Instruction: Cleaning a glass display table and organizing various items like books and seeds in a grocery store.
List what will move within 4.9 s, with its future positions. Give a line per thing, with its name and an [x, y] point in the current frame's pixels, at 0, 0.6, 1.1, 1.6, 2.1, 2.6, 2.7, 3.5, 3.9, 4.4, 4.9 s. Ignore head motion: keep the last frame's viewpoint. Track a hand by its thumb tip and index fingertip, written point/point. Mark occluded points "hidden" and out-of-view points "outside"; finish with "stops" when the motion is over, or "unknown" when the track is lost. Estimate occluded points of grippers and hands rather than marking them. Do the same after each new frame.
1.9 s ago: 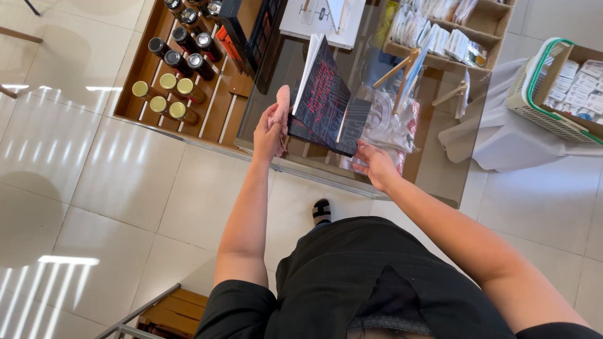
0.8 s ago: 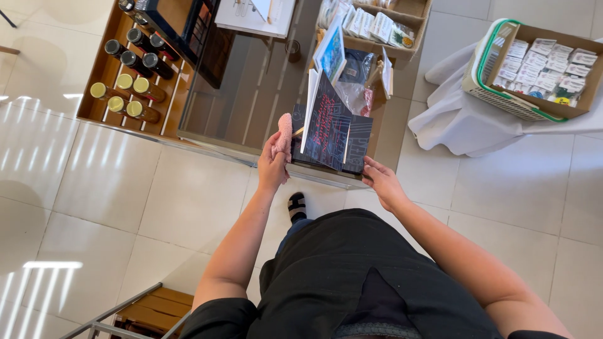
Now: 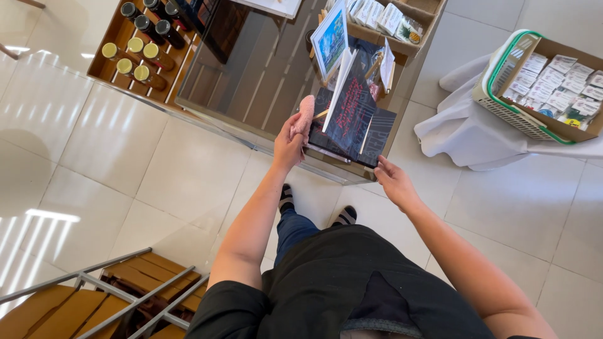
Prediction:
pink cleaning cloth: [305, 111] [283, 117] [262, 86] [232, 95] [224, 69] [253, 46] [268, 54] [287, 69] [300, 63] [308, 59] [289, 89]
left hand: [299, 139]/[301, 116] [274, 136]/[287, 121] [269, 100]/[267, 84] [230, 110]/[233, 92] [238, 79]/[226, 66] [259, 55]/[259, 38] [270, 63]/[273, 47] [279, 82]/[289, 67] [295, 76]/[303, 59] [304, 74]/[310, 54] [275, 97]/[288, 87]
right hand: [377, 171]/[380, 156] [297, 165]/[295, 148] [277, 129]/[287, 115] [282, 122]/[290, 110] [279, 120]/[285, 106] [288, 108]/[296, 98] [290, 108]/[299, 100] [299, 105]/[307, 100] [299, 103]/[307, 98] [298, 103]/[306, 96] [292, 121]/[294, 115]

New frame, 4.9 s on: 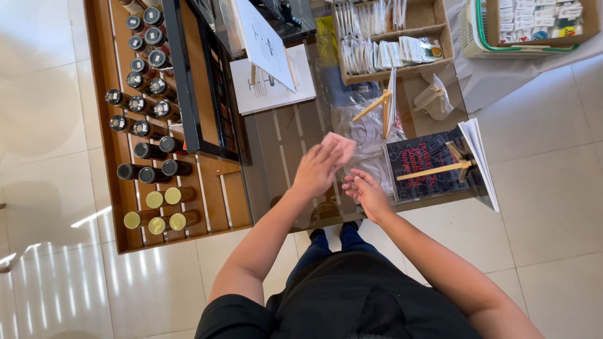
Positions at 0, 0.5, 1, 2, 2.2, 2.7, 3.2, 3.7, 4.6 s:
pink cleaning cloth: [336, 150] [348, 163] [358, 177] [279, 167] [259, 151] [269, 162] [269, 162] [269, 162] [284, 130]
left hand: [335, 166]/[341, 150] [344, 182]/[353, 165] [354, 195]/[364, 182] [287, 185]/[286, 169] [270, 168]/[265, 151] [262, 117]/[241, 101] [261, 118]/[244, 99] [262, 120]/[247, 102] [303, 148]/[292, 131]
right hand: [357, 178]/[352, 170] [357, 197]/[351, 192] [371, 200]/[366, 197] [353, 184]/[347, 175] [342, 167]/[337, 158] [322, 109]/[329, 102] [319, 99]/[328, 92] [318, 101]/[326, 93] [323, 147]/[327, 132]

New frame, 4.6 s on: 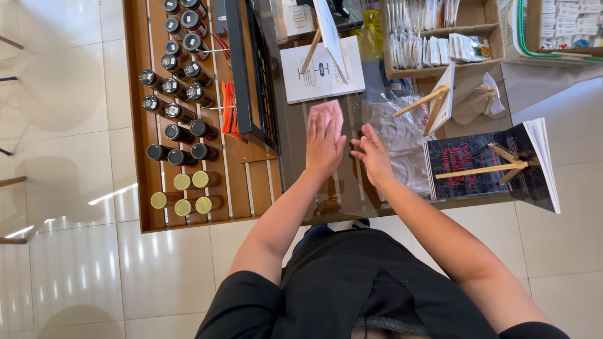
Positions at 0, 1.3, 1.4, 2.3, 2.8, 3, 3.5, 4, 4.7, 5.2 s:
pink cleaning cloth: [326, 119] [299, 120] [301, 122] [317, 141] [317, 141] [317, 141] [280, 175] [279, 180] [283, 177] [277, 167]
stack of white books with display easel: [322, 68] [322, 68] [322, 68] [343, 65] [345, 83] [345, 98] [350, 121] [358, 137] [373, 144] [366, 144]
left hand: [345, 138]/[332, 121] [322, 130]/[308, 125] [324, 114]/[313, 103] [325, 89]/[306, 77] [319, 106]/[305, 100] [315, 118]/[306, 114] [314, 140]/[309, 134] [320, 158]/[316, 149] [327, 170]/[329, 155] [312, 163]/[310, 151]
right hand: [365, 139]/[369, 125] [377, 110]/[382, 98] [379, 99]/[385, 88] [385, 83]/[390, 78] [385, 106]/[391, 101] [384, 127]/[388, 120] [391, 154]/[391, 145] [400, 173]/[399, 163] [400, 195]/[406, 183] [334, 172]/[332, 157]

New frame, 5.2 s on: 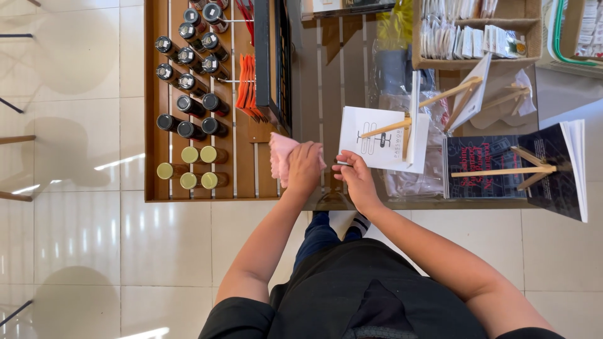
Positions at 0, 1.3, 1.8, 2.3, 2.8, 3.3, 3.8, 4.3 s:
pink cleaning cloth: [285, 158] [314, 58] [304, 51] [318, 42] [348, 43] [371, 28] [304, 39] [319, 39]
left hand: [321, 157]/[320, 144] [332, 68]/[326, 55] [316, 59]/[312, 40] [331, 56]/[328, 38] [352, 53]/[356, 42] [376, 34]/[380, 30] [311, 48]/[305, 32] [325, 50]/[324, 36]
right hand: [344, 168]/[342, 152] [346, 102]/[355, 89] [349, 99]/[356, 86] [354, 90]/[367, 81] [358, 84]/[372, 79] stops

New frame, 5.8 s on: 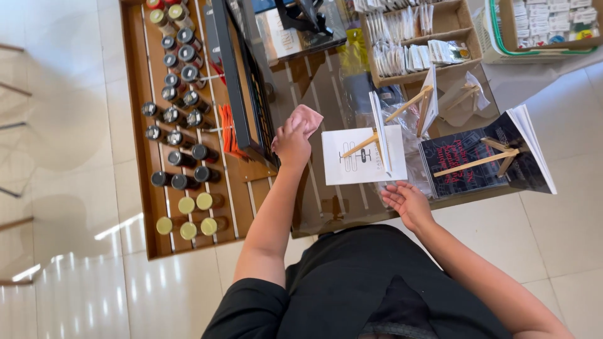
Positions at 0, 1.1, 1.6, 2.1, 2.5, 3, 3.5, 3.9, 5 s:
pink cleaning cloth: [301, 124] [289, 188] [293, 203] [311, 197] stops
stack of white books with display easel: [364, 154] [351, 146] [350, 142] [339, 130] [324, 113] [319, 98] [317, 91] stops
left hand: [304, 138]/[306, 124] [334, 188]/[318, 163] [326, 179]/[319, 162] [315, 162]/[307, 149] [300, 145]/[289, 132] [291, 131]/[276, 118] [290, 125]/[282, 114] stops
right hand: [401, 186]/[400, 182] [396, 174]/[400, 160] [395, 165]/[398, 153] [380, 151]/[384, 141] [362, 129]/[369, 120] [356, 114]/[363, 105] [356, 109]/[360, 99] stops

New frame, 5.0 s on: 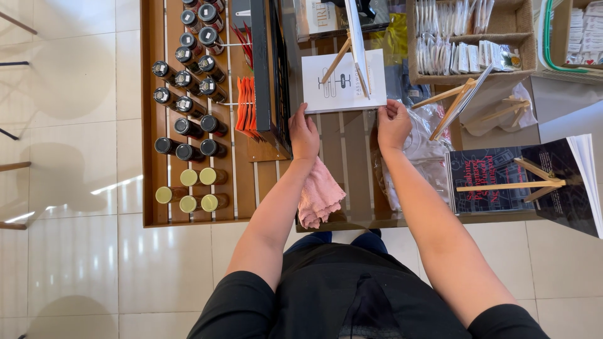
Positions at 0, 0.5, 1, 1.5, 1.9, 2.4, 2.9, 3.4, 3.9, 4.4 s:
pink cleaning cloth: [320, 195] [320, 195] [320, 195] [320, 195] [320, 195] [320, 195] [307, 169] [363, 137] [327, 152] [350, 156]
left hand: [308, 118]/[306, 104] [310, 115]/[304, 102] [309, 112]/[304, 101] [307, 113]/[302, 102] [305, 112]/[301, 101] [317, 120]/[302, 100] [333, 182]/[309, 164] [394, 157]/[382, 132] [354, 172]/[343, 148] [369, 183]/[368, 158]
right hand: [381, 109]/[388, 102] [375, 113]/[386, 99] [376, 112]/[385, 101] [375, 110]/[383, 101] [373, 108]/[381, 98] [371, 110]/[381, 98] [397, 183]/[400, 165] [416, 208]/[411, 194] [425, 219]/[419, 209] [399, 184]/[399, 168]

